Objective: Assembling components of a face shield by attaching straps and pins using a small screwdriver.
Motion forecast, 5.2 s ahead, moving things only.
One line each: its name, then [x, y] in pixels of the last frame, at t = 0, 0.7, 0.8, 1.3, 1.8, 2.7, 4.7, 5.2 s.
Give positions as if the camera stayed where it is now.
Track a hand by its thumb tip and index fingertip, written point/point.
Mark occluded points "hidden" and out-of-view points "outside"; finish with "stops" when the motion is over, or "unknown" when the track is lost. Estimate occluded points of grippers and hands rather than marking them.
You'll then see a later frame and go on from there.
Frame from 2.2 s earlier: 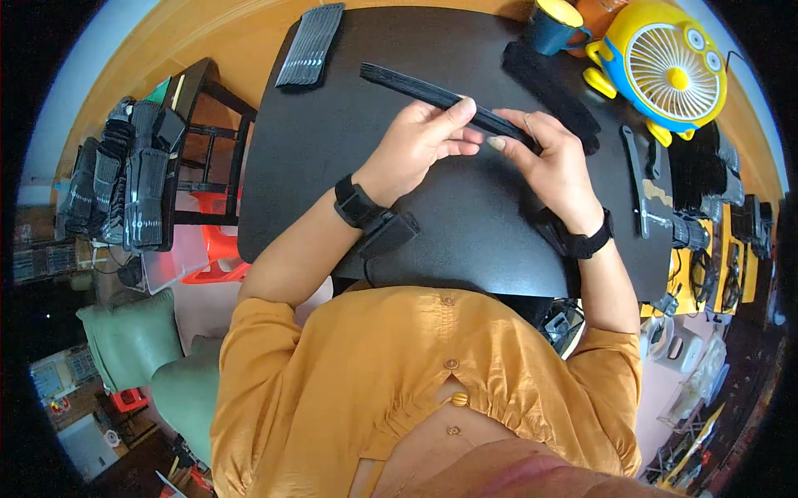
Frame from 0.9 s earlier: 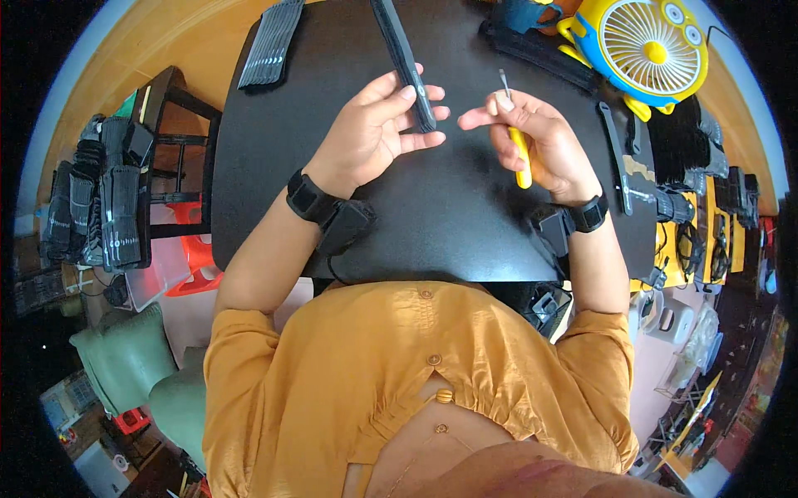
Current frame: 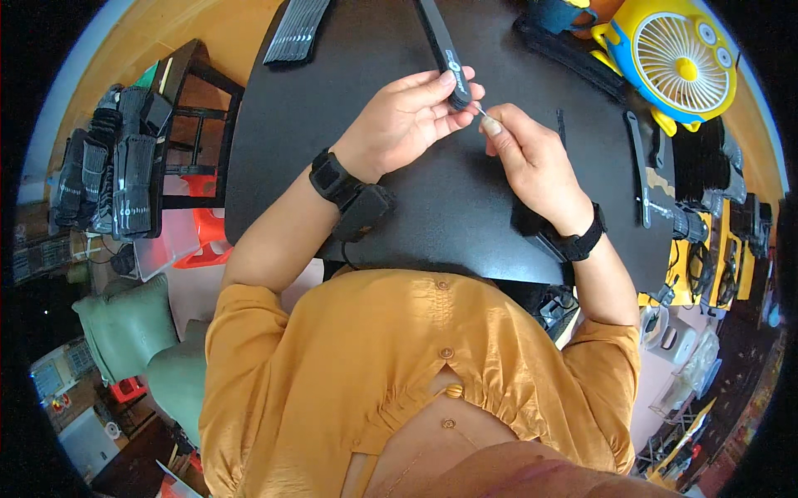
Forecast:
bundle of black straps: [441, 45] [444, 54] [442, 54] [442, 65] [448, 53] [501, 104] [442, 95] [433, 85]
yellow-handled screwdriver: [484, 115] [481, 113] [482, 113] hidden hidden hidden [606, 141] [612, 91]
black strap with white logo: hidden hidden hidden hidden hidden hidden [525, 139] [524, 99]
left hand: [442, 74]/[471, 75] [442, 77]/[473, 80] [443, 77]/[473, 82] [449, 82]/[471, 94] [477, 104]/[467, 124] [501, 158]/[500, 152] [487, 81]/[499, 92] [479, 109]/[472, 96]
right hand: [492, 128]/[490, 129] [496, 133]/[491, 118] [496, 133]/[491, 118] [491, 126]/[473, 89] [496, 123]/[477, 91] [506, 122]/[504, 120] [617, 59]/[591, 63] [576, 73]/[564, 65]

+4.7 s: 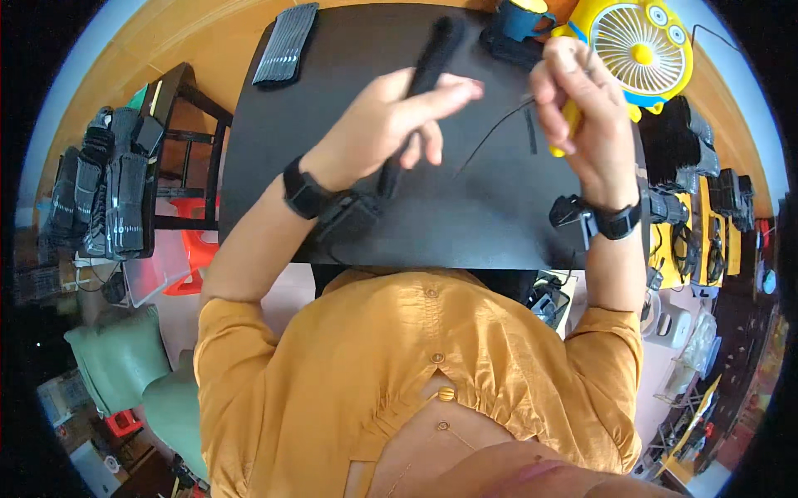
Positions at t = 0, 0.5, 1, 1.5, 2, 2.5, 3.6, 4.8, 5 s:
bundle of black straps: [419, 102] [410, 96] [394, 71] [404, 84] [402, 86] [397, 83] [481, 135] [482, 137] [486, 132]
yellow-handled screwdriver: [567, 124] [572, 84] [556, 111] [554, 118] [552, 114] [561, 111] [525, 131] [514, 127] [524, 122]
black strap with white logo: [494, 128] [491, 100] [469, 99] [471, 109] [470, 110] [473, 108] [467, 106] stops
left hand: [457, 85]/[470, 96] [453, 113]/[446, 104] [414, 94]/[403, 100] [419, 102]/[391, 108] [412, 103]/[387, 112] [417, 106]/[390, 109] outside [455, 133]/[468, 136] [463, 166]/[474, 171]
right hand: [569, 51]/[547, 59] [537, 72]/[526, 67] [528, 101]/[523, 97] [527, 118]/[532, 128] [530, 113]/[536, 125] [537, 108]/[541, 116] [519, 82]/[504, 82] [515, 79]/[486, 82] [533, 77]/[505, 73]

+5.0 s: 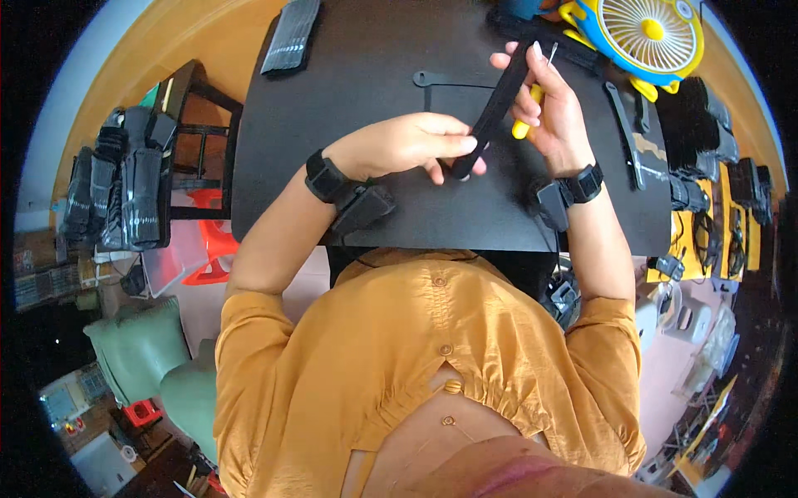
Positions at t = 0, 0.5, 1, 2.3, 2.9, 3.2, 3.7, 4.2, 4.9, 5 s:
bundle of black straps: [495, 108] [415, 46] [410, 46] [414, 46] [416, 46] [410, 51] [410, 57] [407, 58] [411, 55] [413, 50]
yellow-handled screwdriver: [534, 97] [499, 94] [460, 92] [451, 101] [450, 101] [450, 102] hidden hidden hidden hidden
left hand: [472, 143]/[485, 149] [417, 72]/[443, 75] [414, 72]/[437, 75] [411, 71]/[443, 73] [412, 72]/[445, 76] [414, 76]/[444, 80] [416, 67]/[441, 82] [436, 90]/[431, 117] [428, 102]/[424, 127] [427, 107]/[420, 132]
right hand: [540, 51]/[511, 49] [467, 100]/[466, 111] [462, 108]/[458, 106] [460, 110]/[456, 108] [457, 109]/[453, 112] [455, 112]/[453, 116] [462, 104]/[442, 78] [463, 109]/[442, 82] [444, 97]/[436, 75] [447, 96]/[438, 87]

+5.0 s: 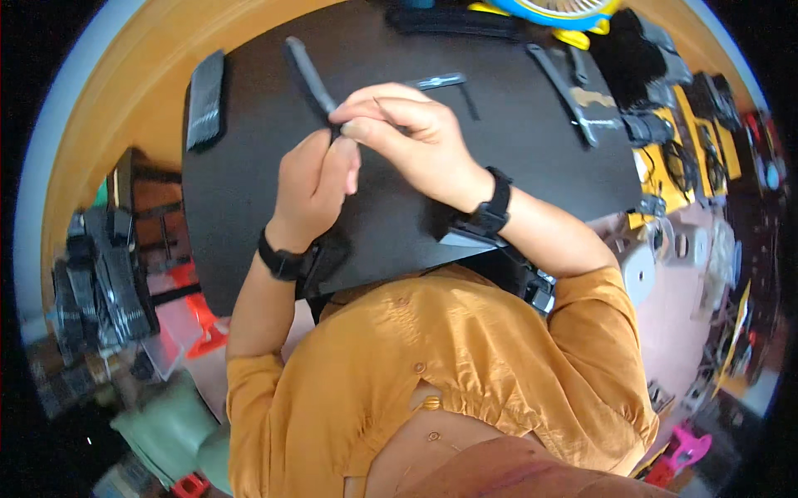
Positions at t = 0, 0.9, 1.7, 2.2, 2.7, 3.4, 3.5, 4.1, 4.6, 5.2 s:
bundle of black straps: [314, 87] [407, 64] [267, 139] [256, 155] stops
yellow-handled screwdriver: hidden hidden [559, 53] [493, 77] [413, 117] [374, 137] [375, 137] [398, 151] [380, 140] [358, 128]
black strap with white logo: hidden hidden [512, 3] [315, 72] [274, 97] [268, 117] [268, 115] [316, 95] [306, 83] [311, 83]
left hand: [344, 142]/[347, 168] [360, 143]/[363, 129] [250, 165]/[254, 166] [304, 90]/[344, 91] [323, 105]/[358, 99] [245, 112]/[290, 111] [251, 109]/[294, 111] [313, 106]/[347, 103] [308, 103]/[340, 92] [311, 104]/[345, 97]
right hand: [354, 131]/[344, 122] [364, 128]/[342, 127] outside [364, 130]/[323, 120] [366, 132]/[354, 115] [346, 147]/[346, 129] [347, 147]/[346, 128] [358, 130]/[357, 143] [367, 127]/[365, 137] [366, 137]/[362, 140]

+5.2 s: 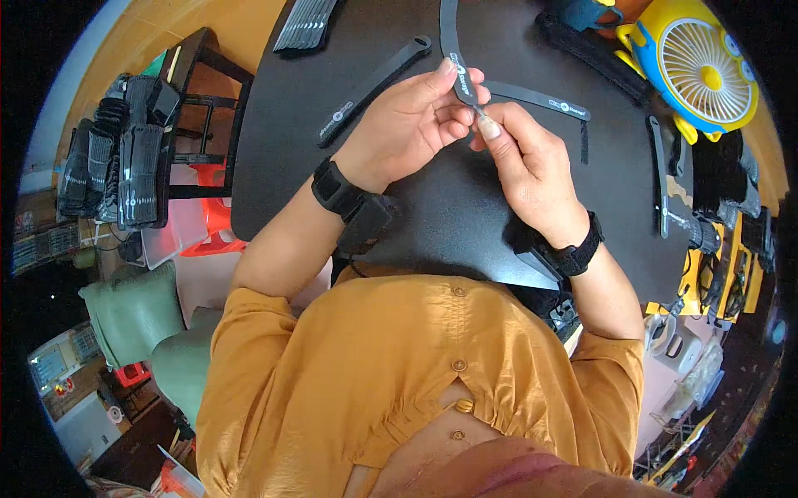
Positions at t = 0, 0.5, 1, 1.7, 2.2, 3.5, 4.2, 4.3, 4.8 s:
yellow-handled screwdriver: [480, 113] [478, 117] [487, 107] [484, 109] [481, 110] [481, 111] [510, 163] stops
black strap with white logo: [450, 44] [443, 45] [441, 48] [434, 49] [434, 50] [435, 52] [423, 59] stops
left hand: [441, 64]/[477, 75] [442, 67]/[474, 83] [446, 69]/[480, 93] [449, 68]/[481, 93] [446, 71]/[476, 93] [454, 69]/[479, 110] [461, 79]/[479, 94] [460, 79]/[478, 94] [461, 84]/[481, 101]
right hand: [486, 126]/[478, 126] [487, 129]/[478, 98] [493, 117]/[470, 91] [492, 121]/[470, 86] [490, 121]/[467, 88] [489, 123]/[467, 92] [498, 111]/[473, 127] [498, 110]/[473, 129] [504, 115]/[486, 137]

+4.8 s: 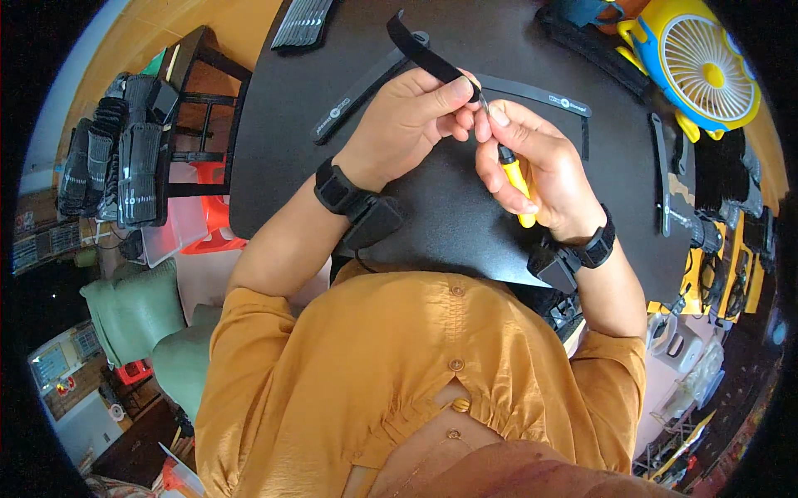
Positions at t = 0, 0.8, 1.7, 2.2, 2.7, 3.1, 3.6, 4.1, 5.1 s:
yellow-handled screwdriver: [509, 162] [510, 165] [493, 126] [484, 106] [539, 125] [534, 124] [545, 135] [528, 140] [551, 146]
black strap with white logo: [424, 56] [421, 57] [409, 54] [429, 62] [413, 51] [410, 47] [476, 53] [456, 53] [451, 31]
left hand: [459, 79]/[479, 97] [460, 84]/[476, 104] [472, 87]/[476, 102] [467, 89]/[477, 107] [473, 92]/[486, 100] [476, 93]/[484, 94] [489, 113]/[470, 93] [475, 118]/[469, 115] [494, 99]/[492, 96]
right hand: [503, 110]/[483, 133] [491, 112]/[474, 134] [501, 129]/[498, 118] [491, 110]/[481, 132] [492, 105]/[486, 101] [496, 98]/[488, 102] [509, 107]/[504, 99] [498, 119]/[495, 106] [519, 107]/[513, 83]

